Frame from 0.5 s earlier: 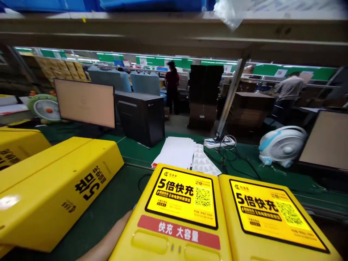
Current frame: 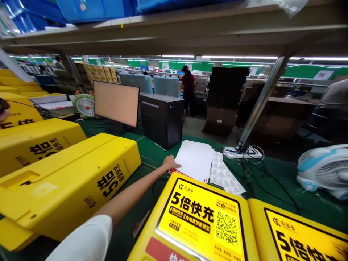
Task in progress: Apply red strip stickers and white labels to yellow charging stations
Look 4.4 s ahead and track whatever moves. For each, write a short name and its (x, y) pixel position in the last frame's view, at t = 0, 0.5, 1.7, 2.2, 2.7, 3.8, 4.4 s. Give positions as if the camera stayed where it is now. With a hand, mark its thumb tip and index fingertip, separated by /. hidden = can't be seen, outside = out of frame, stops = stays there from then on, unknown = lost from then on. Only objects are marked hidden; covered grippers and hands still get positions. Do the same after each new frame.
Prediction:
red strip sticker: hidden (203, 152) hidden hidden outside outside outside
white sticker backing sheet: (195, 159) (196, 148) hidden hidden hidden hidden hidden
left hand: (180, 159)/(176, 157) (192, 132)/(187, 133) unknown

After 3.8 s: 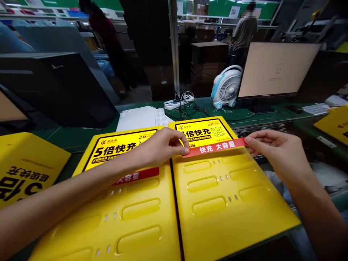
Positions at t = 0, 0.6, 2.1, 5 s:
yellow charging station: (223, 185) (223, 185) (223, 185) (219, 151)
red strip sticker: (215, 148) (213, 156) (215, 155) (225, 174)
left hand: (192, 151)/(187, 152) (190, 155)/(185, 160) (190, 155)/(185, 160) unknown
right hand: (242, 139)/(247, 139) (233, 147)/(239, 146) (234, 148)/(240, 147) (278, 126)/(261, 123)

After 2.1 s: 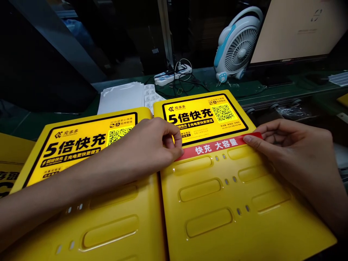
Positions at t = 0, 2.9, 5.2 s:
yellow charging station: (228, 178) (222, 137) hidden
red strip sticker: (217, 146) (227, 166) hidden
right hand: (245, 138)/(253, 136) (317, 103)/(286, 100) unknown

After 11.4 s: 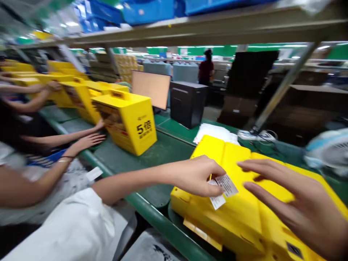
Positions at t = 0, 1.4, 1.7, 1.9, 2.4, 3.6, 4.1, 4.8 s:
black power cord: hidden hidden hidden outside (320, 151) (290, 114) (289, 160) (267, 172)
small white label: (227, 185) outside (308, 187) (267, 151) hidden (286, 64) (268, 86) (249, 108)
small white label: (216, 197) (297, 183) (312, 173) (267, 130) (254, 118) (269, 49) (264, 75) (260, 103)
left hand: (221, 193)/(213, 192) (306, 194)/(305, 187) (318, 193)/(309, 197) (267, 150)/(262, 154) (258, 144)/(256, 120) (317, 85)/(267, 48) (262, 71)/(239, 51) (260, 113)/(257, 110)
right hand: (247, 188)/(241, 175) outside (316, 191)/(312, 192) outside (322, 156)/(334, 161) (297, 134)/(278, 119) outside (288, 234)/(296, 246)

